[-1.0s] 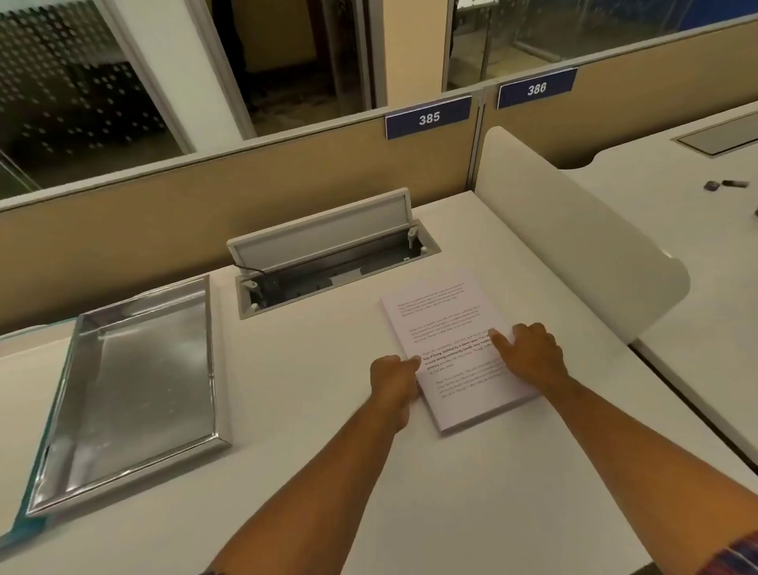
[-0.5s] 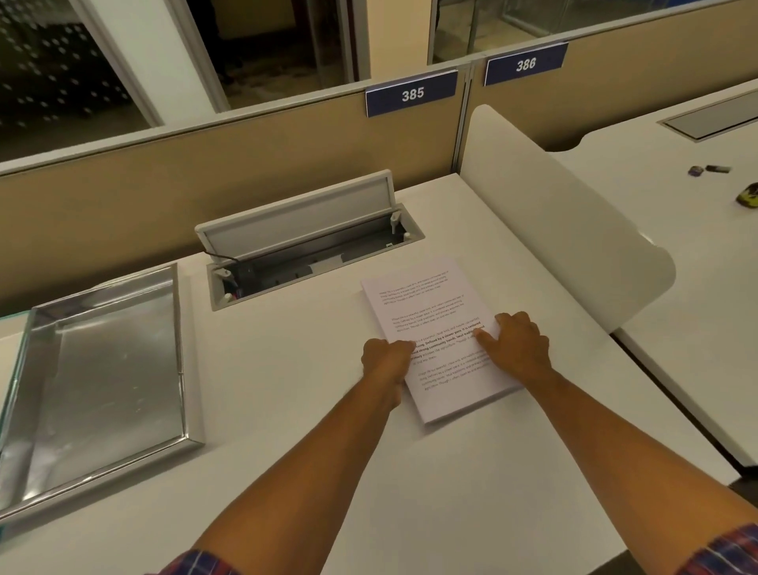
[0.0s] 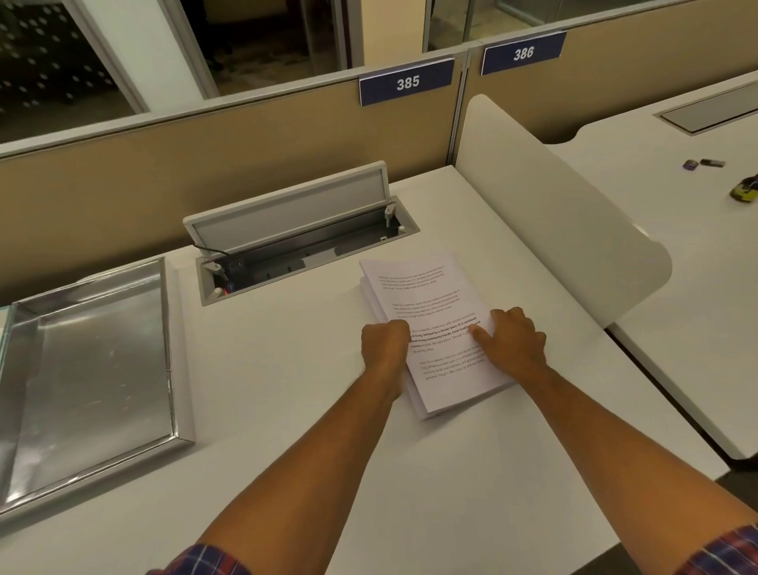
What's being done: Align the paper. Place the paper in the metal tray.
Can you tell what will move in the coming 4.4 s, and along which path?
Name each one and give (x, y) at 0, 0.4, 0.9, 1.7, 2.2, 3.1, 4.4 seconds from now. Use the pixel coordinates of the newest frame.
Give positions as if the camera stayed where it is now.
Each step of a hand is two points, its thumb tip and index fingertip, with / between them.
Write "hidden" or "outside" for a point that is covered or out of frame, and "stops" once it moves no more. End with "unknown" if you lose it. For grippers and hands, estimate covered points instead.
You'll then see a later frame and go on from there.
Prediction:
stack of printed paper: (437, 332) (432, 332) (430, 331) (240, 423) (219, 460) (262, 425) (85, 366)
left hand: (405, 343)/(414, 331) (397, 334)/(398, 322) (375, 327)/(371, 305) (170, 478)/(152, 450) (159, 489)/(119, 450) (203, 502)/(195, 474) (14, 414)/(31, 405)
right hand: (474, 326)/(495, 326) (474, 326)/(495, 325) (467, 301)/(461, 318) (323, 405)/(314, 395) (285, 443)/(297, 380) (338, 437)/(322, 437) (140, 365)/(155, 363)

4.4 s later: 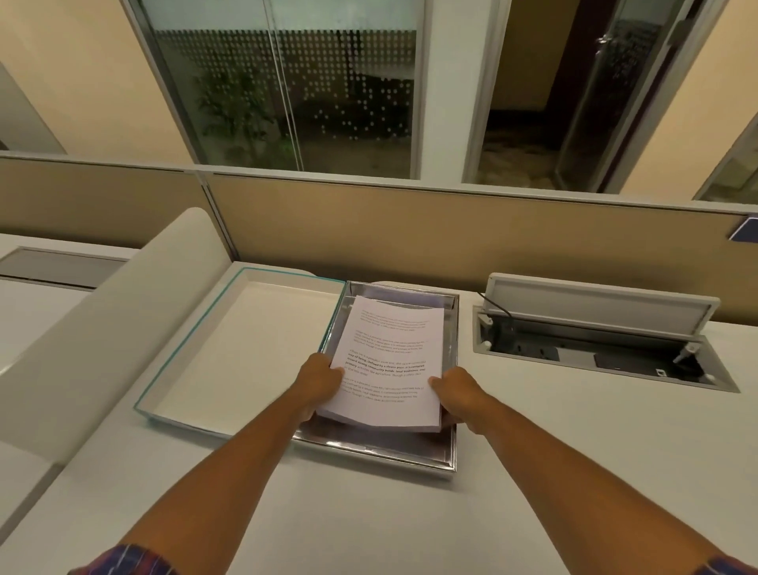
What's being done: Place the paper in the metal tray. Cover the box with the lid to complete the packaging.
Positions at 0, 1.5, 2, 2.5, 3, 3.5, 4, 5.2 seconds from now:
teal and white box lid: (249, 347) (244, 362) (236, 355) (261, 311) (350, 317) (373, 347) (372, 359) (379, 368)
left hand: (336, 373)/(339, 370) (241, 433)/(198, 455) (250, 415)/(225, 421) (273, 400)/(231, 373) (326, 409)/(305, 373) (325, 442)/(334, 403) (324, 466)/(336, 419) (359, 364)/(331, 339)
right hand: (430, 382)/(431, 385) (395, 469)/(402, 425) (398, 469)/(402, 425) (392, 473)/(401, 424) (404, 443)/(422, 397) (441, 389)/(456, 358) (426, 424)/(443, 388) (408, 425)/(427, 382)

